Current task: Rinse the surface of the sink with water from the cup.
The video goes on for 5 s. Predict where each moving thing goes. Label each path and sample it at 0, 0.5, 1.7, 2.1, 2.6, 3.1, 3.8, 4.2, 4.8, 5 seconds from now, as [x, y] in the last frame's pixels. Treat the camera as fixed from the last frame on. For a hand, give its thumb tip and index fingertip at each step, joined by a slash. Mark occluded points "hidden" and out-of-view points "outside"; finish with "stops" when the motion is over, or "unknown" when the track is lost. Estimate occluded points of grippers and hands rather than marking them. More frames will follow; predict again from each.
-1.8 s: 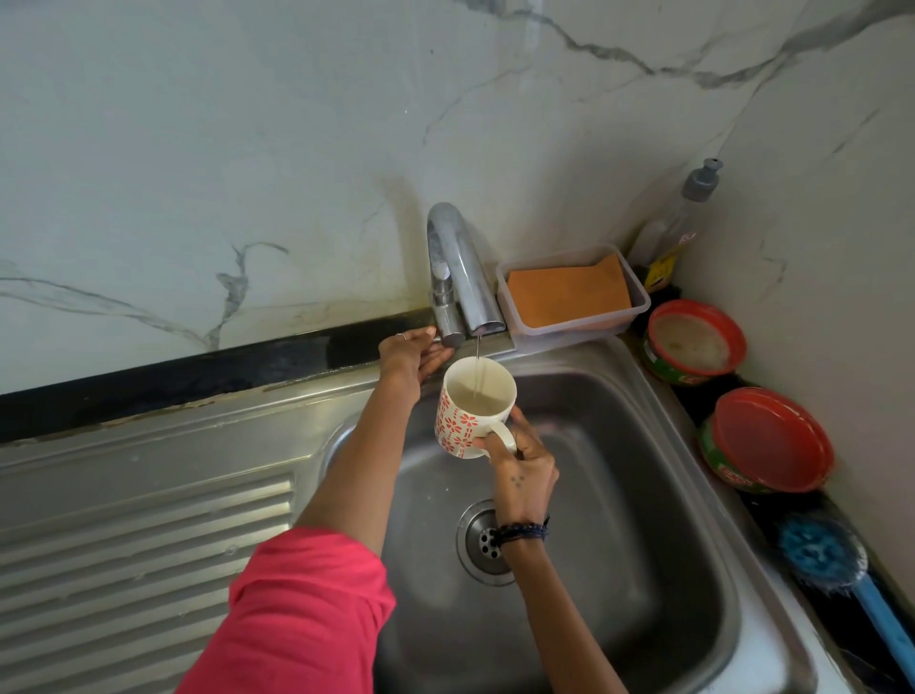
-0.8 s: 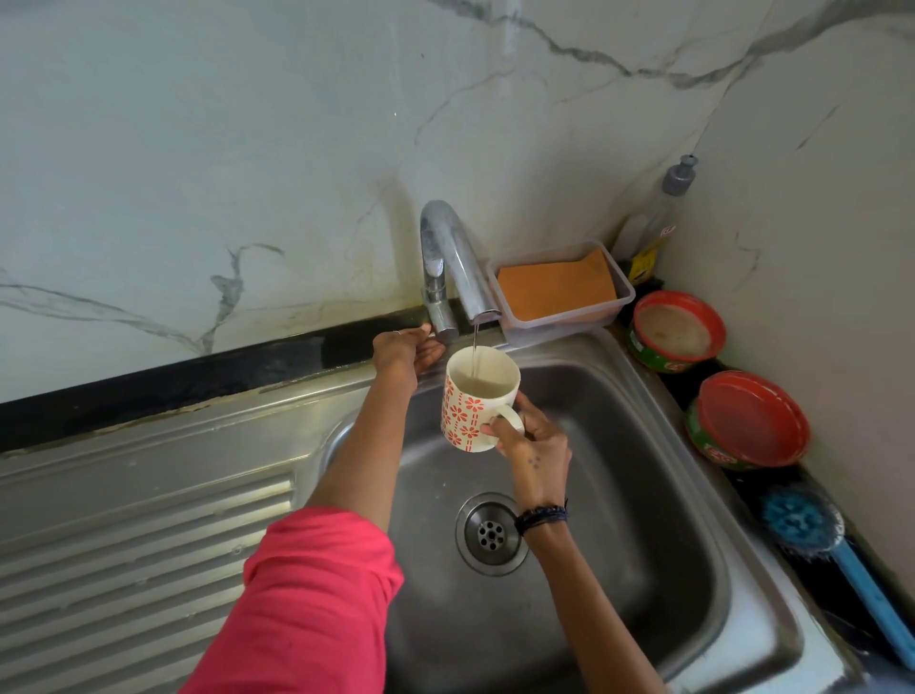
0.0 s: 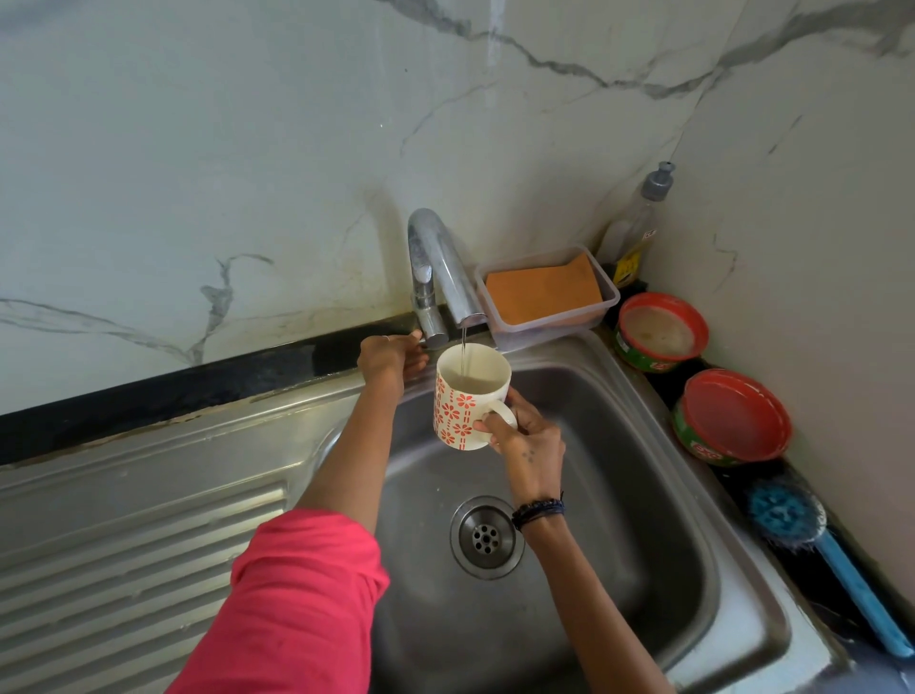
left hand: [417, 336]/[420, 346] [417, 332]/[424, 342] [409, 342]/[406, 346] [387, 343]/[394, 348] [381, 372]/[362, 391] [408, 354]/[411, 339] [411, 347]/[402, 330] [414, 341]/[402, 317] [411, 333]/[406, 309] [410, 336]/[403, 307]
right hand: [479, 419]/[486, 385] [480, 422]/[486, 386] [479, 431]/[482, 392] [477, 432]/[480, 394] [482, 430]/[483, 405] [490, 429]/[485, 408] [487, 424]/[479, 409] [488, 425]/[481, 409] [481, 432]/[483, 439] [481, 433]/[486, 441]

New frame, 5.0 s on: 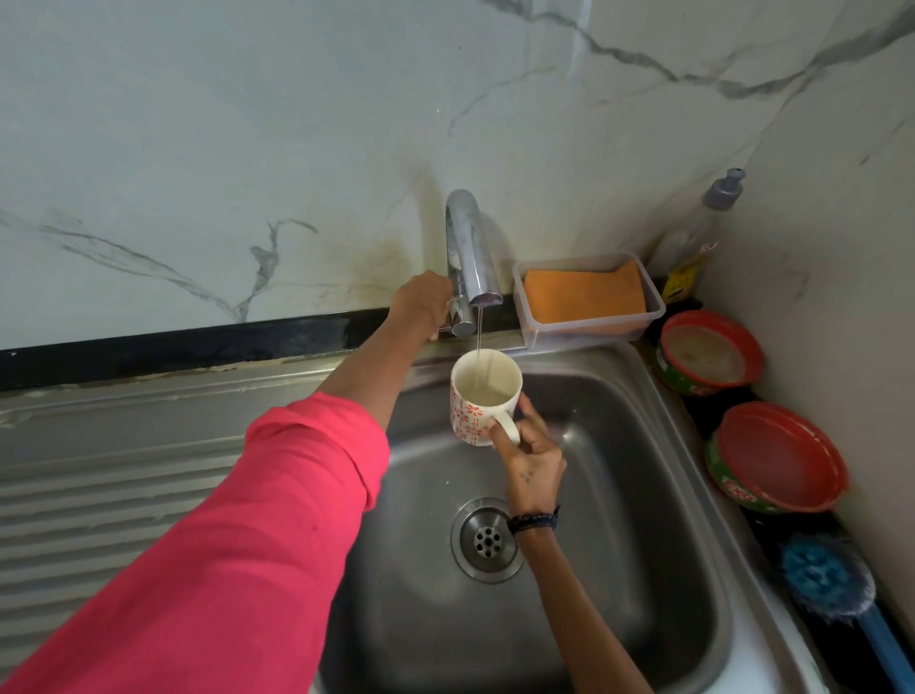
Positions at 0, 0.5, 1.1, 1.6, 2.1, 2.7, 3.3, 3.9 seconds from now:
white mug with red flower pattern: [485, 396] [474, 402] [473, 420] [605, 508] outside outside outside outside
chrome faucet lever: [446, 328] [440, 328] [450, 313] [460, 309] stops
left hand: [436, 319]/[434, 291] [431, 341]/[433, 339] [449, 318]/[442, 315] [507, 426]/[512, 413] outside outside outside outside
right hand: [491, 427]/[495, 435] [488, 435]/[491, 439] [480, 436]/[483, 439] [631, 506]/[625, 472] outside outside outside outside

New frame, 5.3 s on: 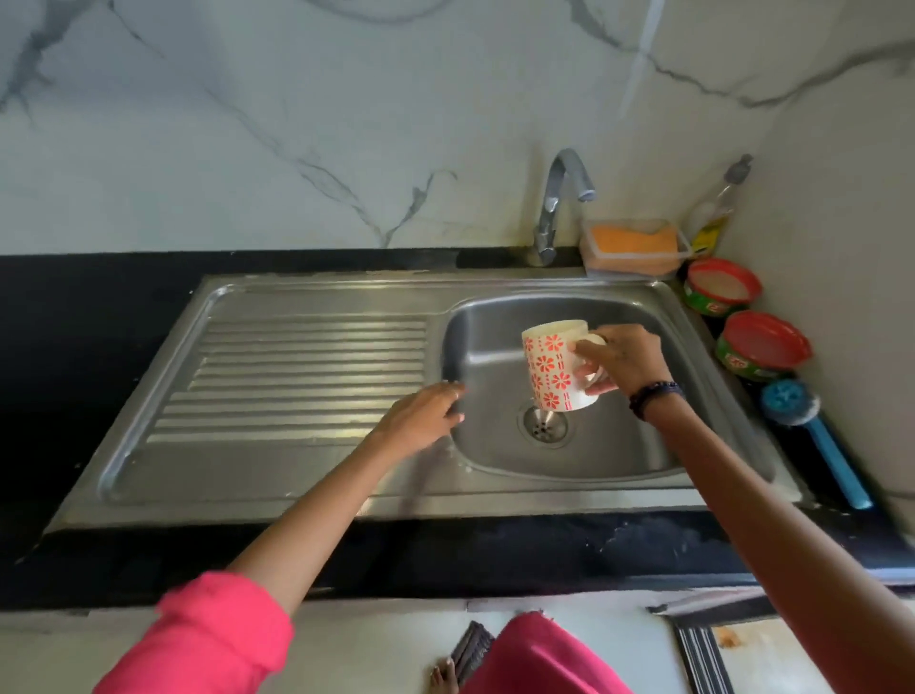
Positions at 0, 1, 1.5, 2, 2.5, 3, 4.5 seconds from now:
white mug with red flower pattern: [560, 365] [580, 291] [565, 298] stops
chrome faucet lever: [545, 238] [540, 251] stops
left hand: [461, 411]/[464, 379] [540, 246]/[542, 254] [536, 255]/[536, 258] stops
right hand: [574, 349]/[579, 358] [588, 294]/[587, 284] [572, 304]/[574, 299] [566, 302]/[564, 307] [566, 302]/[568, 314] stops

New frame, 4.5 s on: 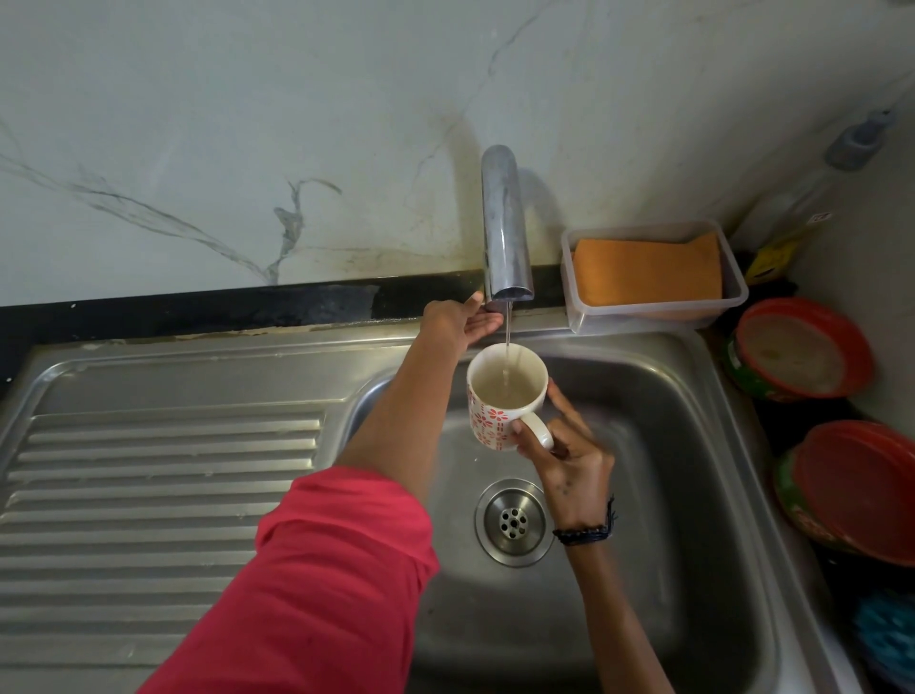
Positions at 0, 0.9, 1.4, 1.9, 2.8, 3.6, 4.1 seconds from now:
right hand: [515, 424]/[526, 426] [520, 422]/[519, 425] [516, 423]/[520, 434] [519, 422]/[522, 433] [518, 422]/[519, 426] [512, 430]/[523, 404] [515, 438]/[519, 455]

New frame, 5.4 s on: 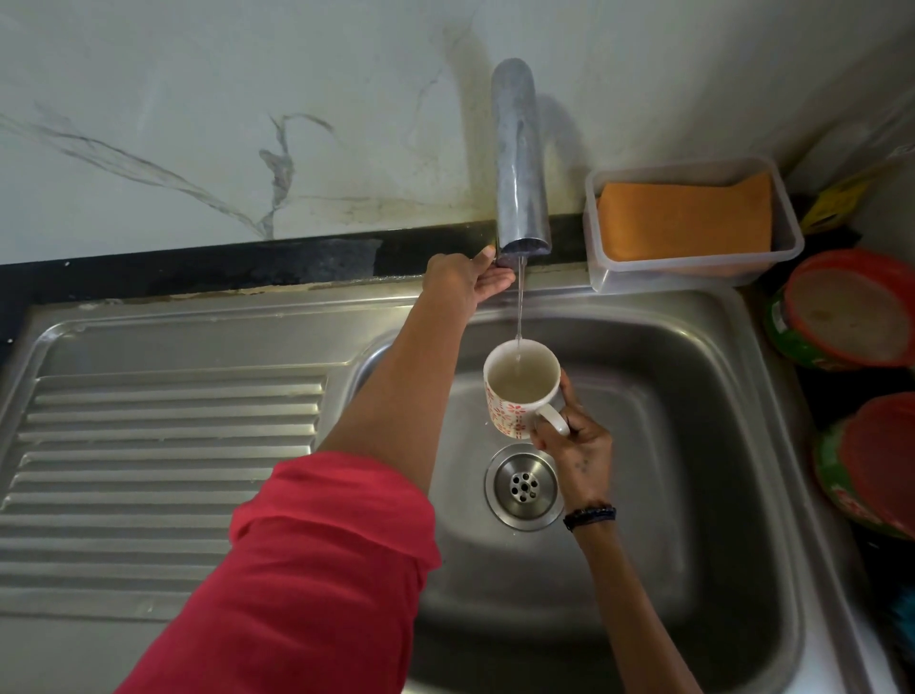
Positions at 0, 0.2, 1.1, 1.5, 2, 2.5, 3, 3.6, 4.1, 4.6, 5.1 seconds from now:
white mug with red flower pattern: [522, 388] [523, 384] [544, 420] [557, 443] [491, 671] outside outside outside outside outside outside
chrome faucet lever: [495, 262] [495, 261] [506, 241] [511, 232] stops
left hand: [491, 257]/[496, 266] [494, 257]/[497, 267] [503, 255]/[484, 240] [525, 378]/[516, 339] outside outside outside outside outside outside outside

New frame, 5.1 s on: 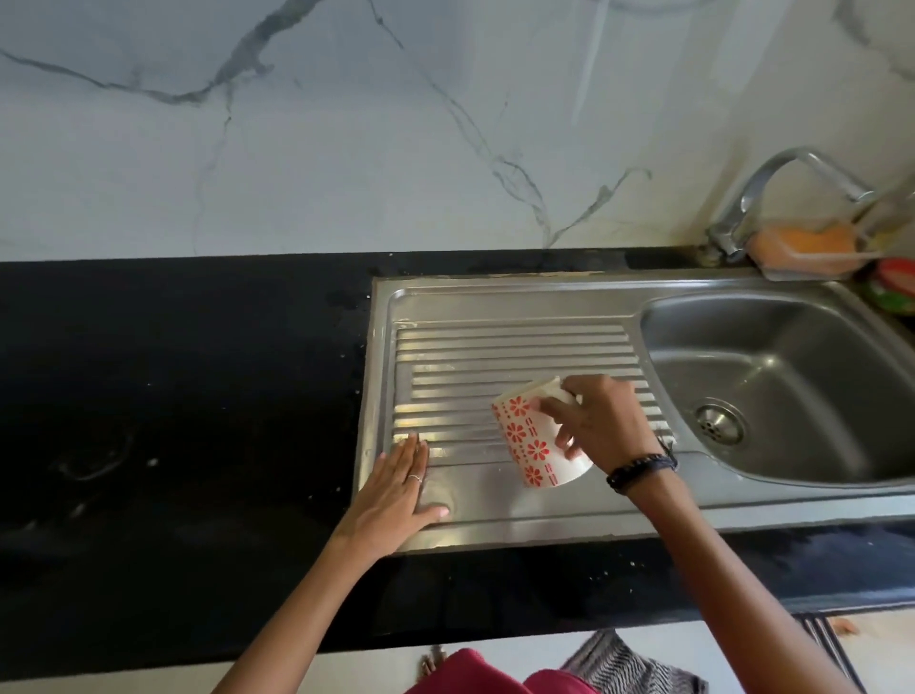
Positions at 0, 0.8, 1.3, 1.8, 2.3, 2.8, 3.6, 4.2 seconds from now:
white mug with red flower pattern: [540, 434] [661, 461] [818, 377] [833, 291] [812, 281] [788, 295] [781, 293] [798, 277]
chrome faucet lever: [726, 243] [726, 243] [726, 243] [731, 247] [689, 268] stops
left hand: [450, 504]/[422, 434] [576, 503]/[594, 455] [733, 380]/[752, 357] [781, 224]/[762, 242] [721, 255]/[715, 263] [719, 254]/[720, 255] [717, 254]/[708, 264] [720, 254]/[708, 262]
right hand: [541, 400]/[549, 414] [711, 450]/[712, 455] [839, 348]/[836, 364] [863, 270]/[834, 270] [843, 277]/[814, 266] [814, 293]/[800, 285] [816, 283]/[794, 285] [818, 272]/[818, 262]

